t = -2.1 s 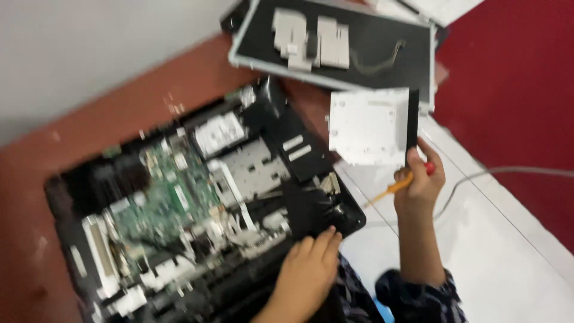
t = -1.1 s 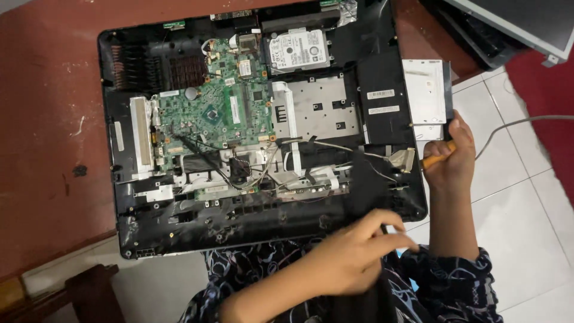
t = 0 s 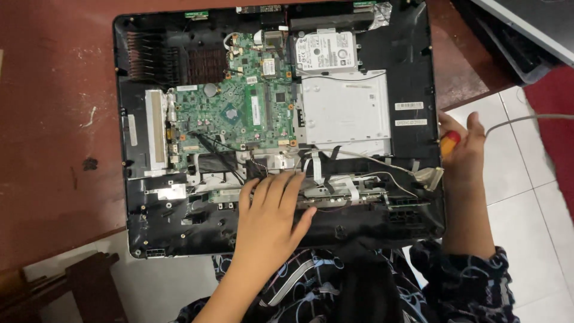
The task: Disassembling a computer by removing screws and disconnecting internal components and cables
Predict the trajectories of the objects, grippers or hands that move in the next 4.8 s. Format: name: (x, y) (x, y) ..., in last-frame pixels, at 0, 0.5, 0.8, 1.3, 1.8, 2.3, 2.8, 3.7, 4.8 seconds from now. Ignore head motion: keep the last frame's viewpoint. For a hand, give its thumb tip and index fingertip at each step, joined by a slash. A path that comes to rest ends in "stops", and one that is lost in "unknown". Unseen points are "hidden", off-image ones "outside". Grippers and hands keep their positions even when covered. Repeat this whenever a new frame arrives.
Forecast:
silver optical drive: (352, 109) (342, 106) stops
yellow screwdriver with red cap: (448, 144) hidden hidden hidden (451, 127) (461, 115) (325, 126) (31, 148) (299, 106)
small black screw: hidden hidden hidden hidden hidden hidden hidden (5, 173) (207, 145)
left hand: (313, 207)/(302, 177) (338, 171)/(318, 132) (327, 166)/(318, 146) (328, 185)/(325, 164) (160, 182)/(132, 164) (155, 191)/(139, 173) (157, 192)/(146, 177) (171, 206)/(157, 201) (181, 158)/(189, 138)
right hand: (470, 115)/(422, 114) (421, 128)/(410, 111) (423, 132)/(405, 118) (425, 132)/(408, 119) (430, 121)/(423, 109) (436, 84)/(439, 75) unknown

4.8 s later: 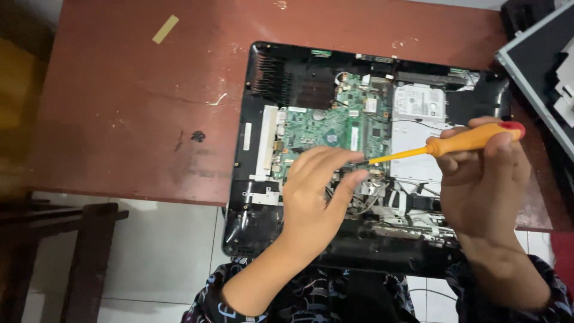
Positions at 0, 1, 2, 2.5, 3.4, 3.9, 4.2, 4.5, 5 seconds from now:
yellow screwdriver with red cap: (444, 145) (456, 115) (440, 124) (429, 121) (432, 114) (431, 110) (437, 111) (435, 112) (439, 116)
small black screw: (359, 163) (382, 130) (369, 135) (368, 135) (363, 140) (366, 135) stops
left hand: (361, 173)/(360, 156) (379, 126)/(379, 133) (370, 139)/(372, 135) (369, 137)/(369, 128) (366, 144)/(358, 134) (367, 146)/(364, 137) (370, 143)/(365, 136) (366, 142)/(363, 139) (371, 145)/(369, 137)
right hand: (500, 132)/(473, 123) (417, 119)/(426, 111) (393, 127)/(404, 122) (386, 130)/(394, 126) (397, 126)/(400, 124) (400, 119)/(403, 120) (401, 121)/(406, 121) (400, 120)/(406, 121) (399, 125)/(409, 122)

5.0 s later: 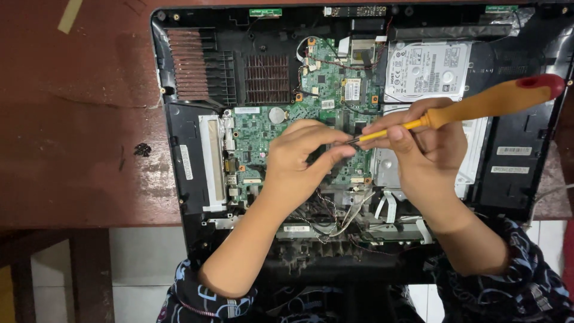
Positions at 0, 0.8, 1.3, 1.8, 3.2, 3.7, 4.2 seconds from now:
yellow screwdriver with red cap: (453, 113) (444, 129) (432, 137) (421, 138) (442, 158) (421, 174) (418, 171)
small black screw: (348, 143) (378, 144) (374, 144) hidden hidden hidden hidden
left hand: (352, 153)/(350, 140) (348, 143)/(347, 137) (347, 143)/(347, 138) (349, 142)/(351, 135) (432, 207)/(447, 149) (421, 183)/(439, 154) (410, 173)/(428, 152)
right hand: (392, 125)/(407, 117) (390, 142)/(393, 138) (391, 146)/(391, 141) (374, 150)/(397, 143) (487, 173)/(487, 133) (474, 205)/(435, 163) (463, 187)/(435, 162)

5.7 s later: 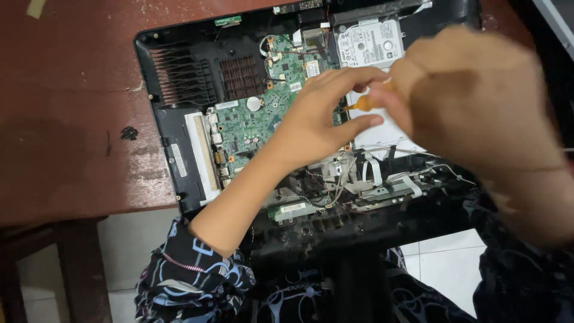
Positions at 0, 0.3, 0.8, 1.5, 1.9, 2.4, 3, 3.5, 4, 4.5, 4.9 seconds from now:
yellow screwdriver with red cap: (366, 102) (373, 98) (376, 96) (378, 90) (371, 99) (372, 96) (371, 92) (378, 102) (380, 108) (376, 113) (384, 89)
left hand: (377, 119)/(383, 83) (371, 107)/(377, 92) (364, 108)/(375, 93) (383, 119)/(380, 75) (371, 106)/(376, 97) (372, 113)/(377, 97) (368, 110)/(374, 91) (376, 119)/(378, 96) (379, 125)/(381, 101) (373, 123)/(390, 103) (370, 107)/(384, 87)
right hand: (366, 83)/(420, 91) (365, 116)/(378, 74) (367, 121)/(385, 79) (361, 78)/(437, 83) (451, 124)/(363, 77) (406, 115)/(384, 86) (482, 198)/(424, 207) unknown

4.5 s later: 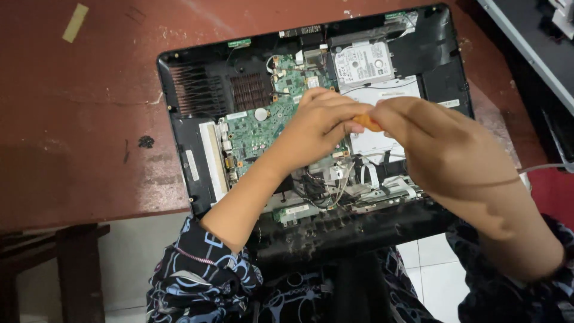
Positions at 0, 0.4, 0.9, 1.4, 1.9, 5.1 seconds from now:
yellow screwdriver with red cap: (366, 120) (371, 99) (375, 105) (376, 121) (379, 117) (502, 102)
left hand: (364, 129)/(377, 112) (359, 113)/(371, 98) (367, 123)/(375, 97) (300, 107)/(329, 76) (190, 252)/(167, 229) (349, 239)/(325, 233)
right hand: (430, 124)/(378, 122) (359, 105)/(393, 107) (376, 93)/(425, 107) (359, 119)/(376, 103) (377, 127)/(376, 101) (483, 142)/(475, 127)

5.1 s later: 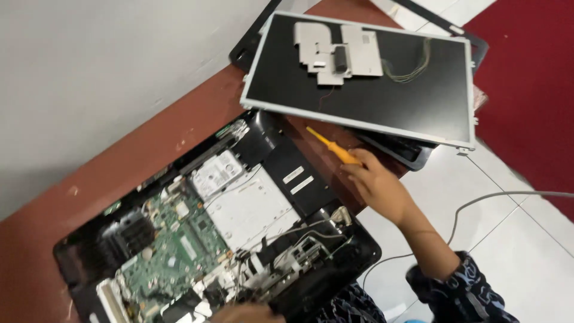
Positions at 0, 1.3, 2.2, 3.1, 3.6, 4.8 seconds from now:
yellow screwdriver with red cap: (336, 149) (300, 187) (300, 187) (300, 187) hidden hidden
left hand: (287, 319)/(278, 317) outside outside (153, 322)/(150, 321) (152, 311)/(146, 312) outside
right hand: (355, 178)/(342, 169) (185, 295)/(166, 285) (177, 311)/(172, 305) outside (179, 308)/(172, 302) (162, 304)/(160, 309)

